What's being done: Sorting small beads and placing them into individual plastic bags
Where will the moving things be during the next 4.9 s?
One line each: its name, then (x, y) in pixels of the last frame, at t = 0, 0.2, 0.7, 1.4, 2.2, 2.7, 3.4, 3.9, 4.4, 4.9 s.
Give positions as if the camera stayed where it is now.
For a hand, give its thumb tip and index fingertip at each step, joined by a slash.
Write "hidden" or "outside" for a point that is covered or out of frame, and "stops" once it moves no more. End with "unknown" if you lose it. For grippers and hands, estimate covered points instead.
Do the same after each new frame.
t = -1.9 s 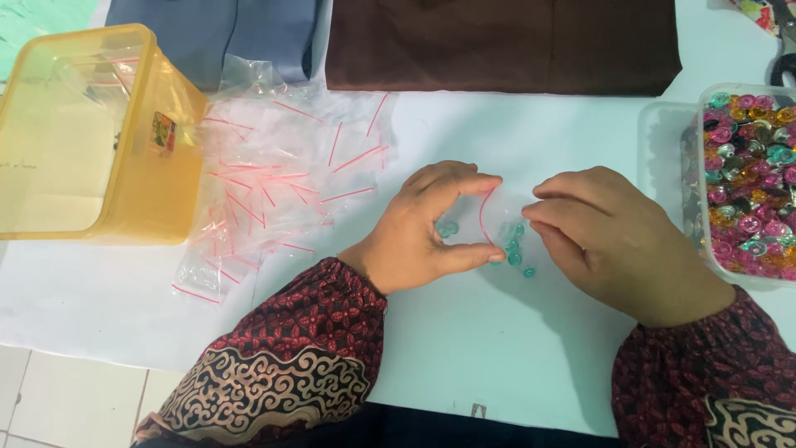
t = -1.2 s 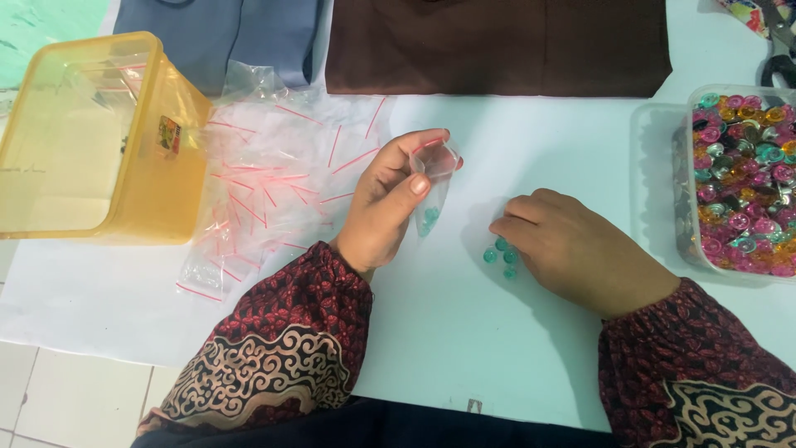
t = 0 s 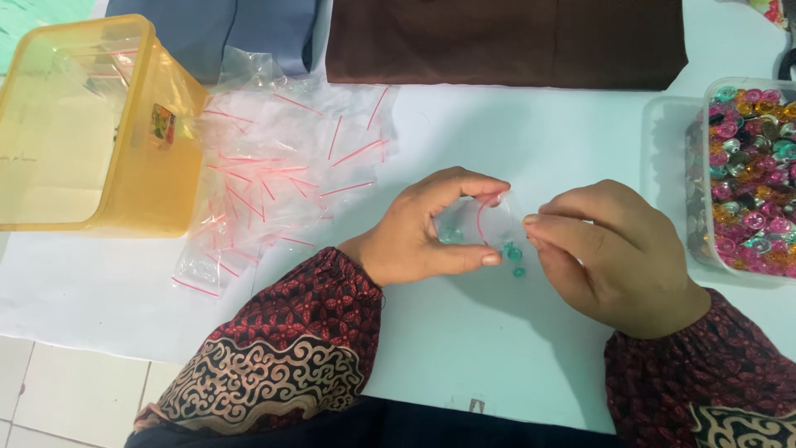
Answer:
small clear zip bag with red seal: (483, 221) (464, 193) (441, 185) (453, 186) (489, 232) (454, 181) (437, 169) (459, 175) (494, 227) (477, 195)
teal bead: (519, 271) (519, 271) (527, 270) (535, 269) (565, 150) (565, 150) hidden hidden hidden hidden
pair of teal beads: (505, 246) (505, 246) (505, 246) (505, 246) (505, 246) (505, 246) (505, 246) (522, 238) (547, 226) hidden
left hand: (497, 258)/(505, 190) (473, 220)/(474, 157) (437, 179)/(453, 135) (453, 191)/(465, 146) (504, 267)/(517, 204) (461, 202)/(461, 149) (445, 185)/(442, 134) (463, 197)/(465, 145) (507, 262)/(517, 198) (480, 214)/(491, 164)
right hand: (547, 228)/(534, 224) (516, 259)/(515, 246) (513, 272)/(518, 262) (533, 277)/(533, 282) (545, 226)/(538, 230) (594, 162)/(579, 139) (515, 242)/(483, 234) (515, 263)/(499, 269) (558, 241)/(542, 239) (536, 253)/(524, 244)

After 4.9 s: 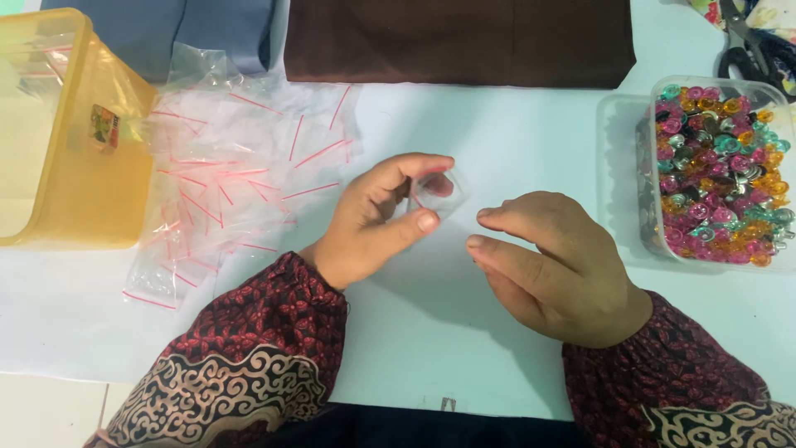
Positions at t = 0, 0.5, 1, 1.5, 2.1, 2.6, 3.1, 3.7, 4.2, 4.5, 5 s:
small clear zip bag with red seal: (433, 197) (439, 225) (442, 237) (454, 220) (464, 201) (462, 214) (458, 234) (462, 243) stops
left hand: (435, 215)/(445, 165) (449, 245)/(473, 207) (441, 225)/(458, 236) (434, 210)/(445, 214) (443, 229)/(454, 189) (419, 203)/(445, 203) (429, 220)/(452, 205) (435, 229)/(450, 208) (437, 236)/(456, 204) (442, 238)/(448, 209) (443, 236)/(448, 220)
right hand: (489, 251)/(477, 243) (463, 240)/(465, 234) (456, 256)/(457, 255) (466, 236)/(472, 220) (464, 230)/(467, 214) (475, 195)/(483, 201) (495, 201)/(484, 190) (486, 211)/(461, 199) (505, 203)/(474, 211) (493, 208)/(461, 212) (489, 215)/(471, 209)

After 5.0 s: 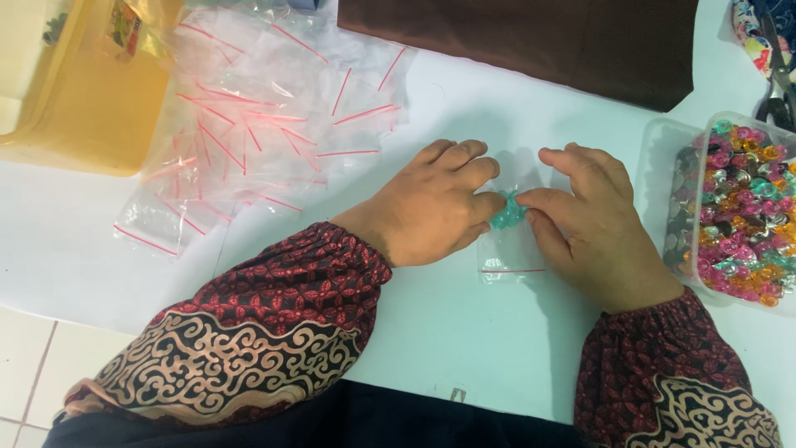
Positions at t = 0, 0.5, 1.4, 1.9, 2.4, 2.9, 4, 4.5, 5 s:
small clear zip bag with red seal: (510, 234) (512, 233) (510, 234) (509, 235) (504, 232) (497, 224) (510, 227) (511, 234) (508, 225)
left hand: (485, 222)/(493, 207) (490, 242)/(486, 238) (459, 230)/(452, 251) (456, 226)/(452, 248) (454, 226)/(452, 248) (473, 238)/(455, 224) (488, 243)/(476, 253) (492, 208)/(508, 200) (484, 232)/(498, 242)
right hand: (539, 209)/(520, 200) (513, 243)/(519, 201) (535, 218)/(540, 179) (533, 204)/(534, 177) (514, 244)/(512, 235) (514, 243)/(505, 227) (511, 279)/(510, 252) (519, 241)/(516, 189) (529, 238)/(507, 234)

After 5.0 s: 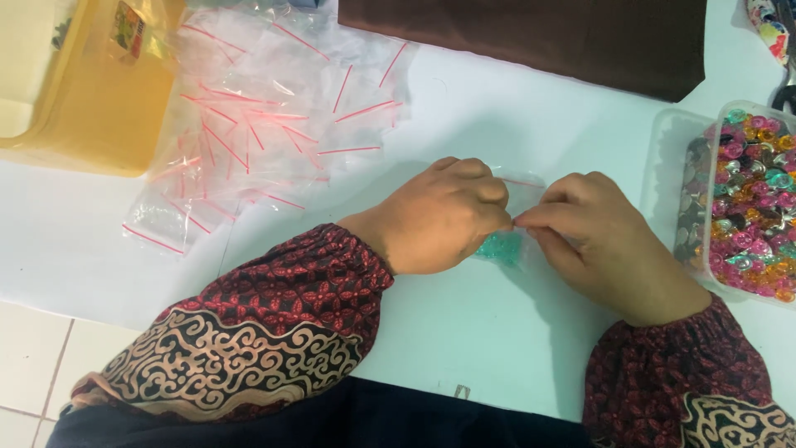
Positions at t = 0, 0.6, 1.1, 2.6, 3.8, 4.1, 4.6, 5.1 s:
small clear zip bag with red seal: (511, 217) (506, 219) (507, 219) (506, 212) (500, 224) (500, 223) (481, 235) (199, 279)
left hand: (488, 224)/(501, 234) (474, 229)/(479, 238) (474, 233)/(479, 235) (474, 238)/(467, 221) (477, 197)/(482, 169) (481, 185)/(473, 188) (478, 197)/(476, 199) (222, 247)/(223, 248)
right hand: (533, 230)/(511, 226) (524, 242)/(510, 235) (523, 246)/(512, 229) (564, 238)/(515, 193) (519, 195)/(519, 184) (526, 187)/(524, 183) (521, 202)/(518, 197) (350, 199)/(349, 207)

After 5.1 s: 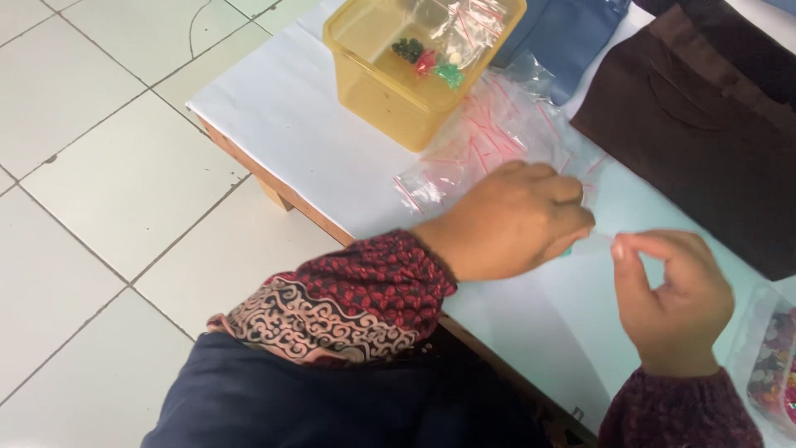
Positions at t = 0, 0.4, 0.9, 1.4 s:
small clear zip bag with red seal: (592, 243) (482, 3) (475, 22) (489, 11)
left hand: (587, 232)/(567, 232) outside outside (548, 139)/(546, 140)
right hand: (627, 240)/(620, 244) outside (491, 13)/outside (554, 122)/(549, 126)

